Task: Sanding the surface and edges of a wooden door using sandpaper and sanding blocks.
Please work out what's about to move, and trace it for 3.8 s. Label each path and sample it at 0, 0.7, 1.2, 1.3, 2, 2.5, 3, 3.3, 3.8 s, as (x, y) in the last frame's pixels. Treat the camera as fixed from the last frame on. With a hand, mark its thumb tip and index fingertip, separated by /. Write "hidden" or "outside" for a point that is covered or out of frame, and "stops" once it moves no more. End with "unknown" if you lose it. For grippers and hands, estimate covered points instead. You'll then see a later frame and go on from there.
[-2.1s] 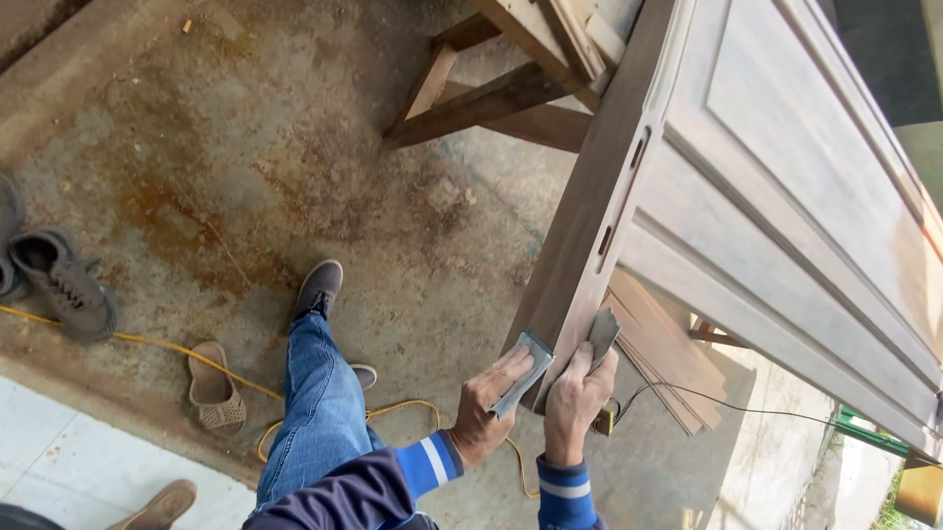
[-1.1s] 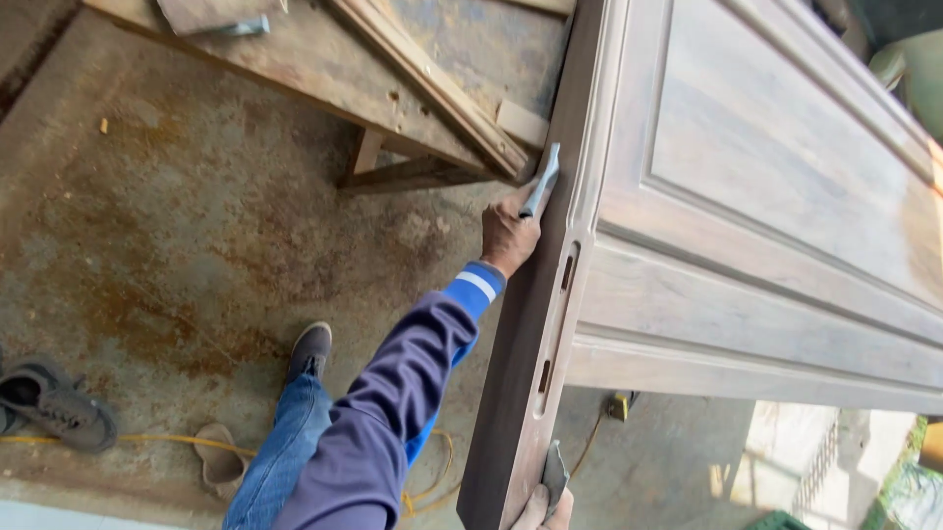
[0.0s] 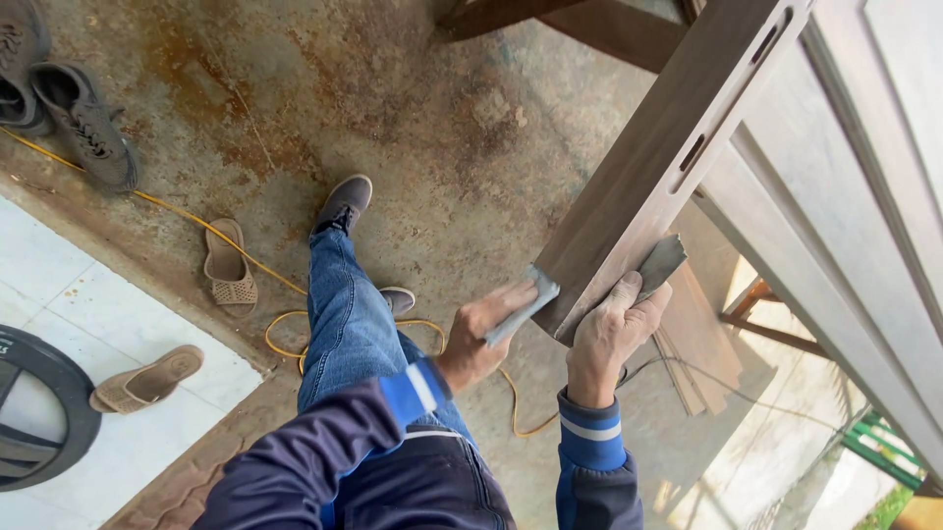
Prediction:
folded blue-gray sandpaper sheet: (526, 302) (572, 225) (631, 195) (648, 171) (634, 146) (696, 64) (721, 62) (715, 78) outside
small folded gray sandpaper piece: (659, 266) (650, 267) (651, 267) (655, 266) (659, 266) (654, 269) (653, 282) (655, 280) (649, 287)
left hand: (520, 307)/(534, 282) (569, 245)/(580, 215) (614, 207)/(635, 185) (626, 192)/(647, 168) (614, 154)/(637, 136) (653, 108)/(684, 64) (709, 77)/(728, 41) (703, 90)/(724, 60) (748, 16)/outside
right hand: (638, 273)/(642, 258) (631, 279)/(632, 263) (635, 278)/(649, 254) (635, 280)/(644, 258) (642, 276)/(656, 258) (640, 280)/(637, 273) (638, 291)/(641, 281) (641, 288)/(642, 280) (637, 294)/(641, 285)

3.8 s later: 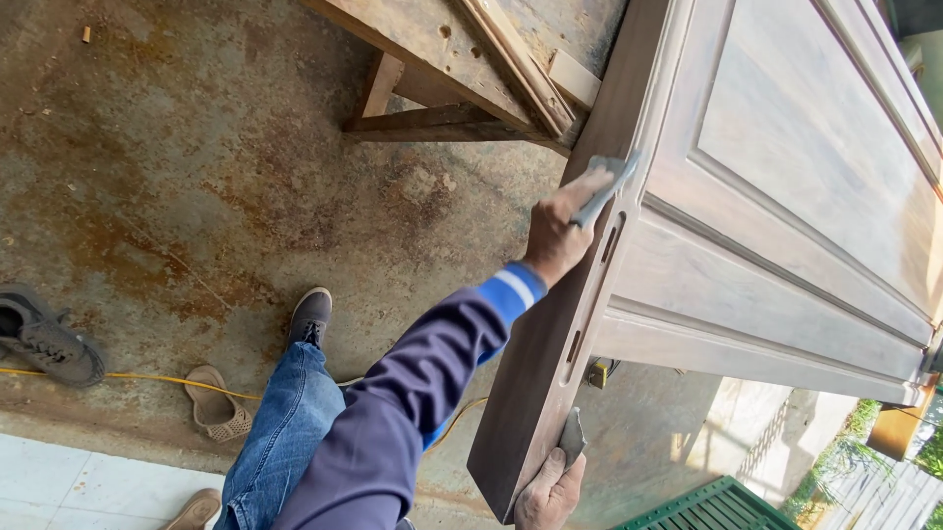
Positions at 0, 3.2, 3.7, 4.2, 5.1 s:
folded blue-gray sandpaper sheet: (607, 187) (639, 158) (640, 131) (607, 173) (547, 269)
small folded gray sandpaper piece: (570, 437) hidden hidden hidden (582, 182)
left hand: (589, 207)/(604, 187) (629, 163)/(630, 125) (633, 136)/(632, 97) (588, 182)/(604, 158) (530, 277)/(546, 253)

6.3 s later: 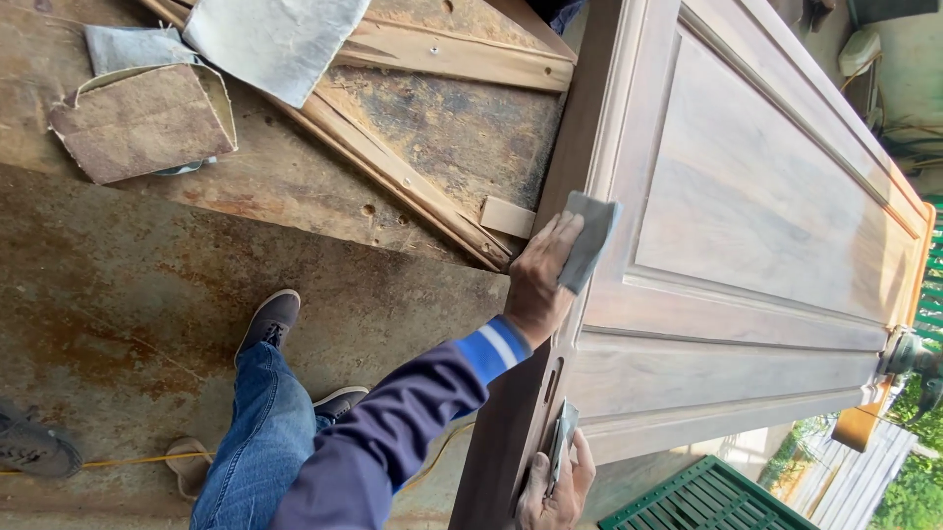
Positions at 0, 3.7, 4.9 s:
folded blue-gray sandpaper sheet: (588, 240) (574, 260) (500, 486)
small folded gray sandpaper piece: (561, 443) (532, 506) outside
left hand: (578, 271)/(574, 230) (555, 275)/(562, 253) (483, 498)/(486, 482)
right hand: (537, 456)/(562, 436) (519, 511)/(526, 502) outside

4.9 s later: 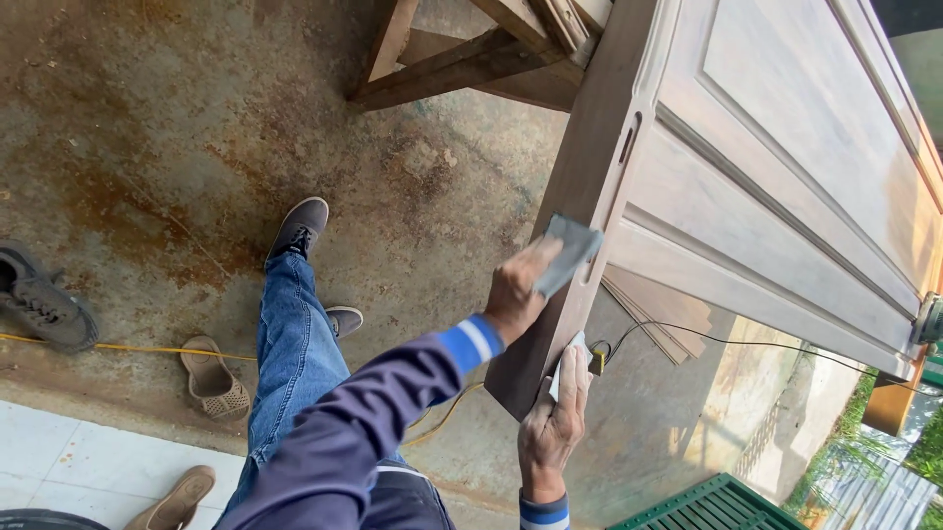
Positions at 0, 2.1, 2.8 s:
folded blue-gray sandpaper sheet: (567, 253) hidden (607, 336)
small folded gray sandpaper piece: (569, 365) hidden (598, 392)
left hand: (548, 273)/(554, 247) (617, 93)/(600, 64) (570, 300)/(569, 259)

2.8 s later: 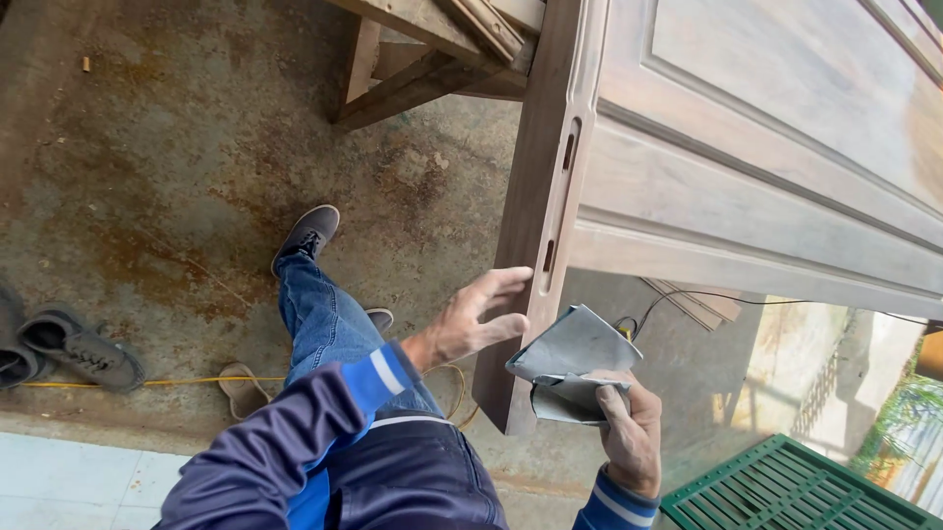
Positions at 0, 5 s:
folded blue-gray sandpaper sheet: (576, 344) outside
left hand: (523, 322)/(526, 277) outside

